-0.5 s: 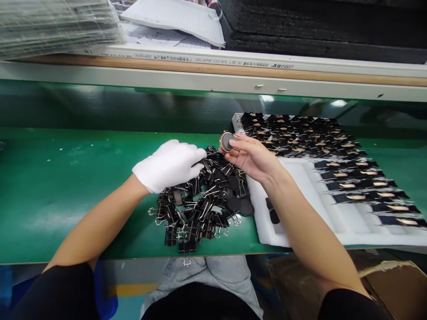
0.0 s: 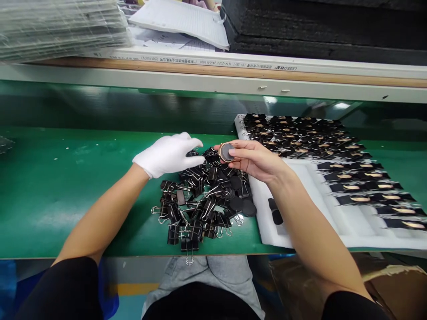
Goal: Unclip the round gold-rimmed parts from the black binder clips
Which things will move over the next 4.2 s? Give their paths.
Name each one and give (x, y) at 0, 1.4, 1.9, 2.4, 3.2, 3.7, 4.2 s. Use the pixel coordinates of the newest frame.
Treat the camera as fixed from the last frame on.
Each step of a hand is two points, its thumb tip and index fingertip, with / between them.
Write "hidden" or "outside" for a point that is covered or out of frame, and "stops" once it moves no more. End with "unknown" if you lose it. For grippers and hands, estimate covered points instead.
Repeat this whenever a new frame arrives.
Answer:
round gold-rimmed part: (227, 152) (239, 150) (237, 155) (236, 157) (241, 147) (225, 164) (234, 152)
black binder clip: hidden (215, 148) (227, 157) (225, 159) (249, 137) (235, 154) (245, 141)
black binder clip: hidden hidden hidden hidden (202, 155) (219, 147) (220, 144)
left hand: (203, 158)/(202, 151) (213, 155)/(187, 160) (216, 162)/(190, 166) (217, 159)/(194, 167) (207, 160)/(209, 157) (216, 150)/(211, 141) (219, 157)/(204, 157)
right hand: (225, 153)/(221, 149) (236, 155)/(232, 147) (233, 158)/(230, 151) (230, 160)/(229, 152) (238, 149)/(239, 141) (223, 171)/(233, 151) (233, 151)/(237, 140)

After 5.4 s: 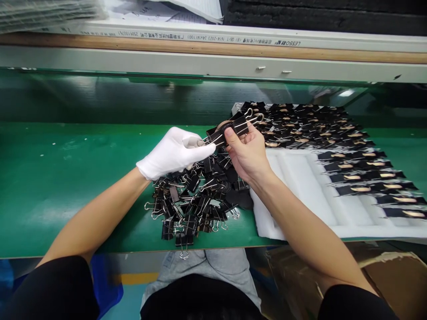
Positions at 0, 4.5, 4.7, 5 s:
round gold-rimmed part: hidden (79, 158) (140, 135) (183, 128)
black round disc: hidden hidden (267, 173) (218, 137)
left hand: (217, 147)/(196, 160) (90, 160)/(69, 147) (148, 137)/(134, 121) (191, 132)/(176, 106)

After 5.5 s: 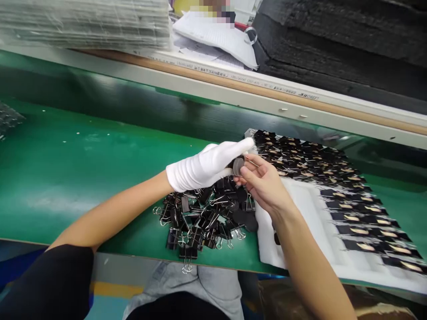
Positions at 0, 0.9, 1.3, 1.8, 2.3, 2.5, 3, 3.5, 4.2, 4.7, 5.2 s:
round gold-rimmed part: (234, 164) (230, 164) (235, 168) (235, 175) (241, 168) (244, 169) (254, 166) (254, 167) (266, 163) (261, 169) (289, 158)
black round disc: (239, 165) (227, 181) (237, 170) (235, 174) (242, 169) (244, 170) (254, 166) (255, 167) (267, 164) (262, 170) (291, 160)
black binder clip: hidden hidden hidden hidden hidden hidden hidden (238, 167) (247, 169) (251, 173) (285, 173)
left hand: (234, 170)/(261, 139) (231, 151)/(241, 147) (238, 156)/(248, 152) (243, 160)/(257, 150) (242, 169)/(230, 170) (239, 166)/(214, 175) (229, 170)/(209, 172) (249, 179)/(221, 177) (243, 178)/(228, 180) (246, 182)/(229, 185) (236, 195)/(220, 189)
right hand: (237, 169)/(241, 159) (232, 182)/(235, 173) (238, 173)/(241, 167) (233, 175)/(240, 170) (239, 173)/(240, 161) (242, 173)/(244, 165) (251, 167)/(249, 163) (253, 168)/(247, 162) (265, 168)/(262, 158) (259, 172)/(257, 166) (295, 152)/(275, 154)

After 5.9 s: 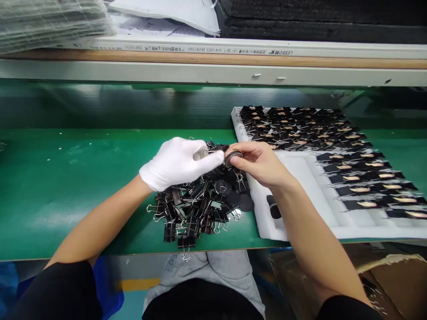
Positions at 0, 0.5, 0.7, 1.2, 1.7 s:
round gold-rimmed part: (233, 158) (245, 140) (244, 147) (242, 161) (238, 164)
black round disc: (234, 159) (246, 141) (244, 147) (242, 162) (239, 165)
black binder clip: (253, 151) (245, 154) (248, 156) (256, 160) (253, 163)
black binder clip: (219, 152) (219, 145) (221, 145) (230, 165) (231, 167)
left hand: (221, 155)/(198, 166) (220, 150)/(195, 161) (220, 152)/(193, 161) (224, 169)/(201, 172) (224, 171)/(196, 172)
right hand: (224, 161)/(223, 158) (244, 131)/(240, 143) (235, 150)/(237, 147) (234, 169)/(239, 164) (237, 171)/(236, 168)

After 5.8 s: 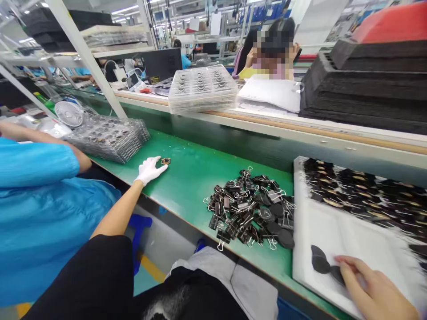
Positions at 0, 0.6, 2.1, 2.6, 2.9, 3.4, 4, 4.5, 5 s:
round gold-rimmed part: (165, 161) (165, 160) (276, 174) (279, 173) (280, 175) (279, 176) (281, 176) (281, 176) (295, 177)
black round disc: (339, 275) (334, 270) (275, 176) (278, 175) (279, 177) (277, 179) (278, 178) (279, 178) (293, 178)
left hand: (166, 166)/(160, 158) (172, 163)/(166, 159) (274, 168)/(283, 169) (278, 175)/(282, 163) (277, 178)/(277, 170) (275, 179)/(275, 174) (280, 178)/(276, 176) (281, 181)/(283, 170) (260, 159)/(246, 163)

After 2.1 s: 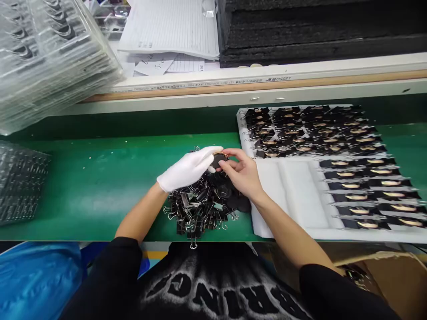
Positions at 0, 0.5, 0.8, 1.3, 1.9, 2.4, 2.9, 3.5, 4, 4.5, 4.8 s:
round gold-rimmed part: (218, 161) (221, 157) (223, 158) (222, 160) (223, 161) (223, 163) (236, 158) (219, 179) (218, 186) (232, 166) (231, 165)
black round disc: (219, 161) (222, 157) (223, 159) (222, 161) (223, 162) (223, 162) (236, 157) (218, 179) (218, 186) (231, 165) (231, 165)
black binder clip: hidden hidden hidden hidden hidden hidden hidden (216, 161) (211, 173) (219, 166) (220, 168)
left hand: (214, 158)/(223, 150) (220, 161)/(221, 143) (221, 162)/(220, 151) (220, 163)/(218, 158) (223, 164)/(219, 162) (225, 170)/(224, 154) (199, 145)/(187, 153) (211, 153)/(201, 167) (213, 175)/(197, 177) (207, 163)/(197, 175) (203, 166)/(204, 173)
right hand: (219, 161)/(223, 153) (225, 158)/(227, 154) (230, 157)/(229, 157) (229, 159)/(230, 164) (230, 159)/(228, 164) (228, 163)/(228, 161) (239, 157)/(238, 152) (221, 179)/(216, 174) (220, 187)/(216, 180) (234, 165)/(232, 160) (233, 165)/(231, 160)

